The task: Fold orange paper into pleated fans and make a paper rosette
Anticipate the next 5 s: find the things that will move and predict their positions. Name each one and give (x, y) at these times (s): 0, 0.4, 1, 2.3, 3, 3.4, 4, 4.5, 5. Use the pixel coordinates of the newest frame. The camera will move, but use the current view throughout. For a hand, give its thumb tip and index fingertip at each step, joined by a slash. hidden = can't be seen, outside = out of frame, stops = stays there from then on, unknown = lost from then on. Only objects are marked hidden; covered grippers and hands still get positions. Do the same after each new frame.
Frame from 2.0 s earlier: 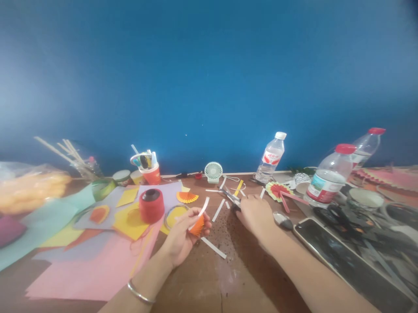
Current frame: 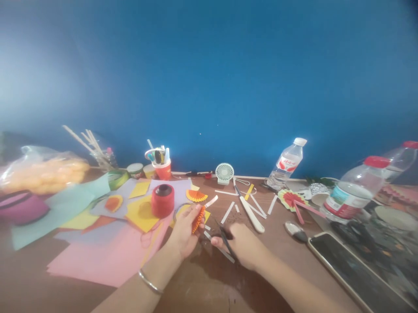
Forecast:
orange pleated paper fan: (199, 219) (203, 224) (203, 224) (201, 222) (211, 228) (212, 217) (218, 224) (218, 227) (218, 228)
black-handled scissors: (224, 237) (222, 236) (222, 235) (230, 231) (247, 205) stops
white tape strip: (212, 201) (218, 204) (219, 205) (229, 198) stops
left hand: (202, 207)/(201, 210) (206, 210)/(207, 215) (207, 210)/(208, 215) (206, 209)/(206, 214) (220, 230)/(214, 213) (214, 221)/(213, 214) (216, 225)/(217, 225) (215, 229)/(218, 231) (213, 230)/(217, 230)
right hand: (214, 242)/(230, 247) (212, 236)/(226, 252) (213, 239)/(228, 254) (218, 230)/(230, 238) (224, 221)/(222, 226) (226, 219)/(225, 224) (226, 225)/(221, 227) (225, 226)/(221, 231) (224, 227)/(220, 231)

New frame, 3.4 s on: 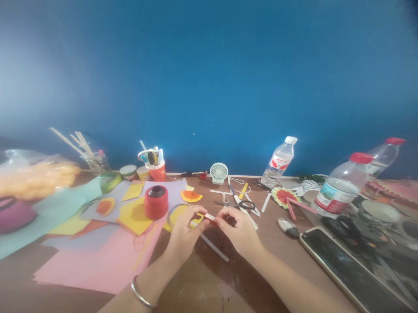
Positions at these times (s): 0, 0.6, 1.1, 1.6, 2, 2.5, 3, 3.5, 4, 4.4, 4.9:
orange pleated paper fan: (205, 217) (211, 224) (211, 227) (210, 228) (210, 231) (211, 231) (212, 229) stops
left hand: (207, 221)/(206, 214) (209, 225)/(209, 225) (208, 229)/(211, 231) stops
right hand: (219, 219)/(219, 224) (219, 224)/(213, 227) (217, 226)/(213, 231) (217, 227)/(212, 231) (217, 230)/(213, 234) (218, 229)/(214, 234) (219, 229)/(216, 232) stops

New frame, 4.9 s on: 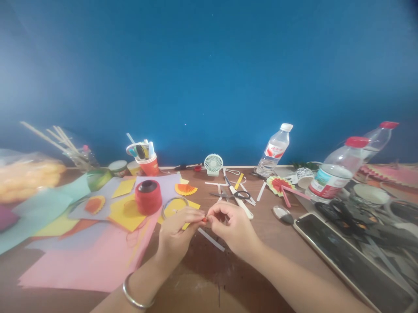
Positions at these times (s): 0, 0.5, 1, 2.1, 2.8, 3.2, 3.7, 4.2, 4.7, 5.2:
left hand: (200, 223)/(203, 222) (199, 222)/(203, 220) (194, 211)/(194, 207) (196, 214)/(197, 210) (199, 215)/(198, 211) (199, 216)/(198, 213) (200, 217)/(200, 214) (200, 218)/(200, 214) (201, 217)/(200, 214) (198, 213)/(196, 210)
right hand: (213, 219)/(210, 224) (213, 219)/(211, 223) (220, 206)/(222, 208) (210, 227)/(200, 213) (213, 213)/(207, 209) (210, 217)/(204, 214) (212, 218)/(205, 216) (212, 217)/(204, 214) (212, 217)/(204, 215) (215, 214)/(211, 204)

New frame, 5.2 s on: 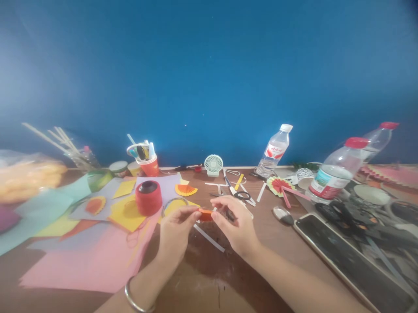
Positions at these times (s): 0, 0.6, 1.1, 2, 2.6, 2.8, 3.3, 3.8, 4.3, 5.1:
orange pleated paper fan: (206, 215) (205, 214) (203, 219) (201, 218) (203, 215) (205, 215) (205, 215) (205, 221) (207, 211) (201, 201)
left hand: (198, 213)/(196, 210) (200, 215)/(197, 212) (199, 214)/(197, 211) (195, 211)/(195, 210) (195, 211)/(194, 210) (195, 211)/(194, 210) (197, 213)/(195, 212) (196, 213)/(196, 213) (196, 211)/(194, 208) (191, 208)/(188, 206)
right hand: (215, 214)/(211, 205) (212, 216)/(204, 212) (215, 218)/(204, 212) (213, 221)/(204, 215) (216, 219)/(209, 208) (214, 221)/(214, 209) (217, 217)/(215, 215) (218, 223)/(215, 222) (217, 207)/(214, 211) (204, 221)/(206, 209)

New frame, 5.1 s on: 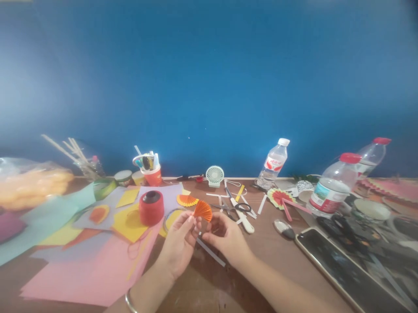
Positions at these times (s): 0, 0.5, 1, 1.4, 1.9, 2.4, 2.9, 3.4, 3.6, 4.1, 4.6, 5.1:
orange pleated paper fan: (203, 211) (216, 218) (223, 211) (225, 211) (224, 219) (219, 227) (220, 229) (220, 228) (220, 227) (219, 224) (219, 224) (216, 233)
orange pleated paper fan: (187, 200) (187, 200) (187, 200) (193, 199) (198, 211) (197, 224) (199, 231) (198, 233) (196, 238) (194, 238) (198, 226) (195, 233)
left hand: (194, 218)/(191, 216) (206, 228)/(204, 222) (194, 215)/(197, 207) (195, 202)/(193, 196) (199, 220)/(202, 201) (195, 236)/(199, 215) (195, 243)/(206, 221) (194, 247)/(205, 223) (190, 248)/(204, 223) (199, 240)/(204, 228) (195, 229)/(200, 230) (196, 225)/(198, 227)
right hand: (207, 233)/(208, 220) (213, 223)/(212, 221) (220, 214)/(221, 212) (222, 215)/(222, 211) (223, 217)/(226, 211) (214, 226)/(216, 214) (214, 228)/(218, 210) (213, 229)/(217, 212) (213, 228)/(217, 214) (214, 227)/(217, 214) (213, 227)/(217, 213) (215, 230)/(213, 227)

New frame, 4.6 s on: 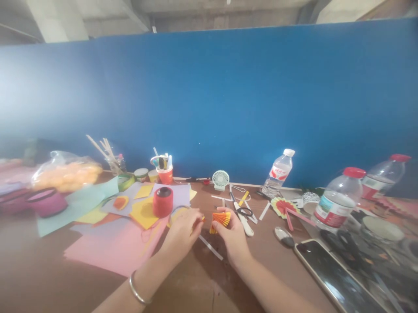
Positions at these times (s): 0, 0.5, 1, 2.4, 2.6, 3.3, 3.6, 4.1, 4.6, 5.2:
orange pleated paper fan: (220, 221) (216, 226) (211, 228) (212, 235) (215, 225) (218, 221) stops
orange pleated paper fan: (201, 219) (198, 224) (201, 224) (204, 235) (204, 227) (199, 225) stops
left hand: (199, 222)/(203, 224) (200, 218)/(201, 221) (207, 229)/(208, 228) (209, 235)/(207, 233) (208, 230)/(203, 226) unknown
right hand: (214, 222)/(219, 211) (216, 223)/(214, 221) (212, 223)/(208, 221) (213, 227)/(208, 228) (219, 218)/(213, 218) stops

